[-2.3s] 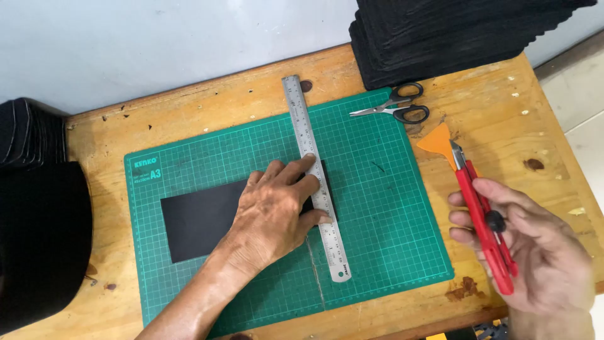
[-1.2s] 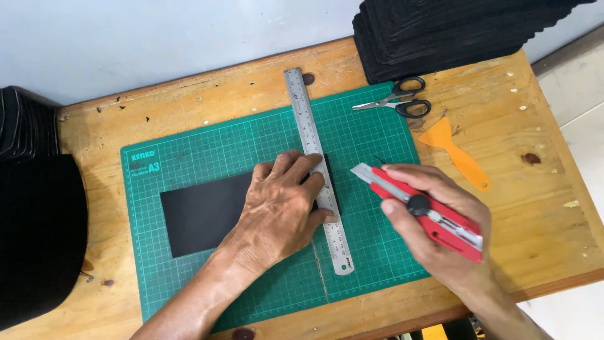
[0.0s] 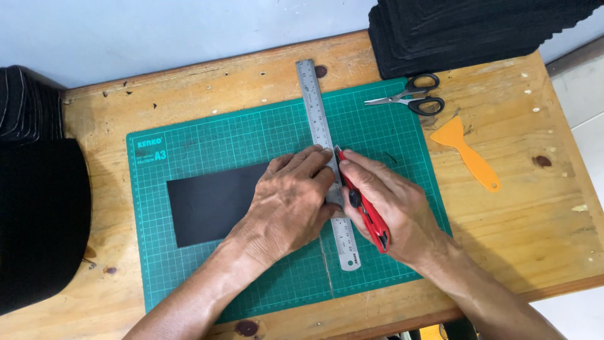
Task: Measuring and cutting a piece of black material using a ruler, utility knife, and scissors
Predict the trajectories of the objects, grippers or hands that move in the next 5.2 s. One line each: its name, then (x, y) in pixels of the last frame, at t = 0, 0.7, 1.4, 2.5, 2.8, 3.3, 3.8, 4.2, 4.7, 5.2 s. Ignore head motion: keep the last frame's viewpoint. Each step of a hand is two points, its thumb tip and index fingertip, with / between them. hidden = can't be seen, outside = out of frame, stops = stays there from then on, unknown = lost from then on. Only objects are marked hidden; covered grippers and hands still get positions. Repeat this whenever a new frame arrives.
red utility knife: (363, 202) (370, 226) (381, 262) (375, 197) (369, 200) (367, 200) (362, 201) (366, 219) (379, 266) (389, 281)
right hand: (342, 194)/(341, 163) (347, 213)/(346, 185) (356, 245)/(355, 219) (349, 190)/(352, 161) (345, 191)/(346, 164) (344, 191)/(345, 163) (340, 194)/(340, 163) (344, 207)/(342, 180) (354, 249)/(353, 221) (366, 263)/(359, 234)

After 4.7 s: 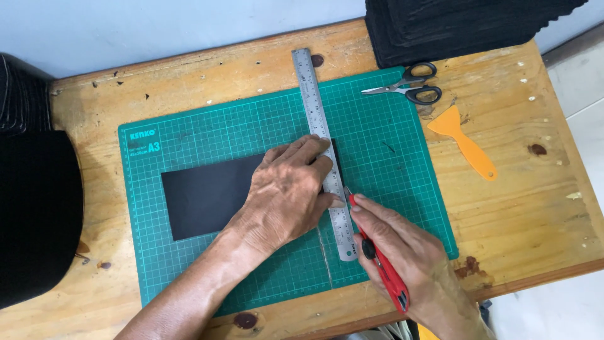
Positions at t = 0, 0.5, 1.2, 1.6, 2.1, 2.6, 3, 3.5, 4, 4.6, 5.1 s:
red utility knife: (378, 254) (389, 269) (376, 190) (375, 191) (378, 186) (365, 180) (386, 199) (384, 191) (376, 193) (386, 184) (355, 181)
right hand: (354, 238)/(352, 210) (366, 252)/(359, 223) (350, 188)/(352, 162) (351, 193)/(352, 164) (351, 185)/(355, 157) (343, 181)/(342, 152) (359, 191)/(364, 165) (353, 184)/(355, 154) (352, 183)/(350, 155) (394, 185)/(365, 162) (348, 177)/(349, 175)

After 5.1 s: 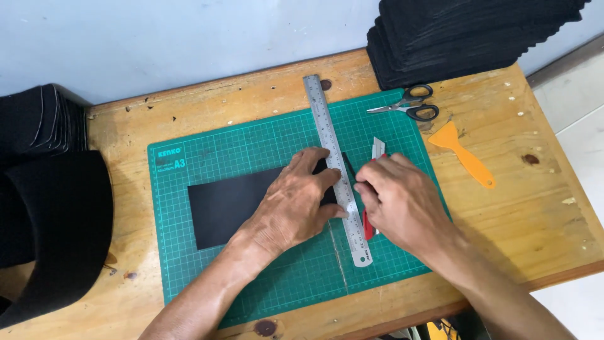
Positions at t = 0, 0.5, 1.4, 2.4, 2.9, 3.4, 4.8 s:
steel ruler: (338, 171) (336, 171) (345, 157) stops
black rectangular sheet of material: (255, 203) (255, 203) (270, 222) (235, 207) (236, 208) (220, 199) (215, 196)
black-handled scissors: (408, 105) (408, 105) (408, 105) (414, 105) (411, 107) (410, 111) (326, 180)
thin black offcut strip: (352, 171) (406, 192) (506, 230) stops
left hand: (340, 213)/(338, 179) (338, 212)/(337, 180) (325, 193)/(311, 154) (276, 169)/(266, 174) (287, 169)/(280, 165) (261, 153)/(249, 151) (255, 152)/(247, 139)
right hand: (359, 186)/(361, 184) (390, 139)/(387, 128) (360, 201)/(360, 183) (434, 128)/(437, 110) (423, 112)/(430, 105) (417, 128)/(431, 112) (329, 193)/(340, 202)

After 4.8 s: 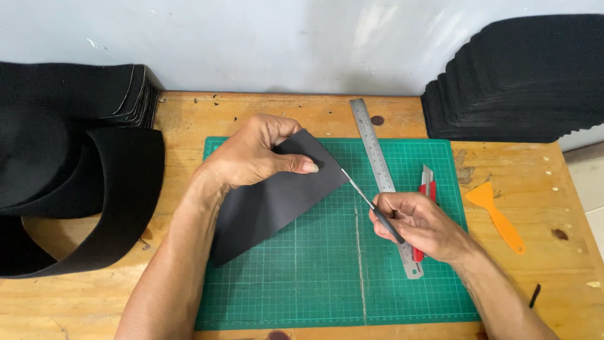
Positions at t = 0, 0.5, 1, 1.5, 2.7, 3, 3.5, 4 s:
black rectangular sheet of material: (271, 200) (272, 202) (274, 205) (276, 207) (281, 214) (281, 216) stops
left hand: (318, 169)/(311, 156) (320, 173)/(313, 159) (323, 176)/(319, 162) (324, 177)/(321, 166) (329, 174)/(322, 180) (331, 179)/(324, 184) (333, 180)/(327, 187) (330, 180)/(324, 190)
right hand: (376, 223)/(382, 233) (370, 228)/(382, 236) (375, 226)/(385, 237) (369, 226)/(379, 237) (360, 226)/(375, 236) stops

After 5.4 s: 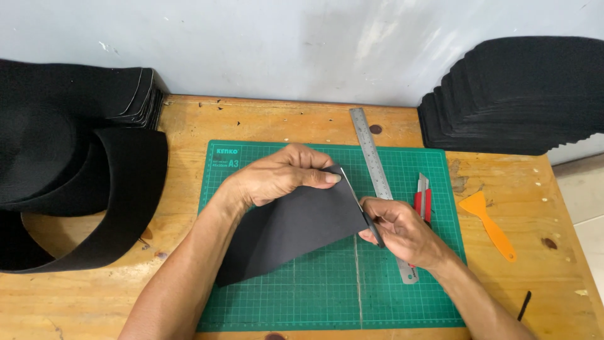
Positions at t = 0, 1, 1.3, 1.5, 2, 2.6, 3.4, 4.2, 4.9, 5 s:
black rectangular sheet of material: (288, 225) (289, 230) (290, 230) (289, 230) (288, 229) (264, 219) (306, 245) (296, 204) (299, 215) (299, 214)
black-handled scissors: (364, 212) (362, 211) (363, 211) (362, 211) (364, 212) (417, 192) (373, 189) (383, 213) (375, 210) (373, 208)
left hand: (335, 179)/(331, 186) (335, 179)/(332, 190) (332, 180)/(334, 189) (332, 178)/(337, 188) (331, 178)/(339, 185) (295, 184)/(301, 173) (357, 222)/(350, 220) (326, 154)/(305, 165) (338, 171)/(311, 178) (339, 171)/(313, 179)
right hand: (356, 230)/(367, 240) (356, 231)/(369, 240) (356, 229)/(366, 240) (355, 230)/(367, 240) (358, 231)/(368, 240) (422, 207)/(393, 209) (364, 213)/(383, 185) (382, 223)/(382, 237) (368, 222)/(388, 239) (370, 217)/(388, 239)

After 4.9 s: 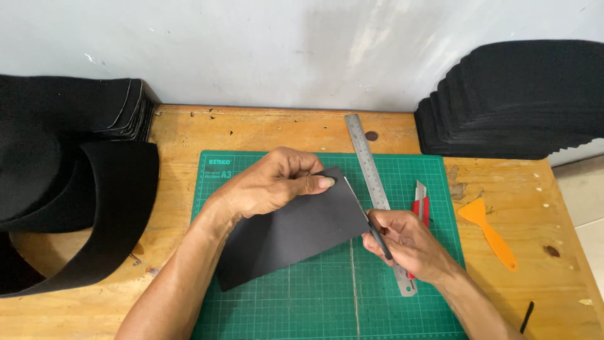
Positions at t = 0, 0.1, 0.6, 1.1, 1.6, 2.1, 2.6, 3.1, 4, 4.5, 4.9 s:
black rectangular sheet of material: (291, 229) (291, 229) (293, 236) (291, 236) (299, 235) (290, 230) (283, 217) (307, 213) (312, 222) (313, 225) (332, 236)
black-handled scissors: (370, 222) (368, 220) (404, 191) (379, 198) (381, 196) (429, 184) (395, 207) (366, 200) (362, 207) (365, 207) (370, 212)
left hand: (331, 183)/(303, 191) (332, 184)/(306, 192) (329, 181)/(324, 200) (334, 170)/(328, 186) (331, 149)/(337, 172) (333, 187)/(325, 176) (322, 169)/(320, 152) (335, 149)/(331, 141) (342, 161)/(337, 156) (346, 163)/(339, 158) (356, 171)/(348, 167)
right hand: (363, 235)/(384, 252) (365, 229)/(384, 251) (387, 203)/(381, 208) (368, 223)/(383, 203) (368, 216)/(384, 201) (409, 193)/(409, 188) (380, 224)/(378, 232) (360, 216)/(362, 230) (356, 219)/(369, 244) (361, 219)/(358, 237) (378, 221)/(364, 240)

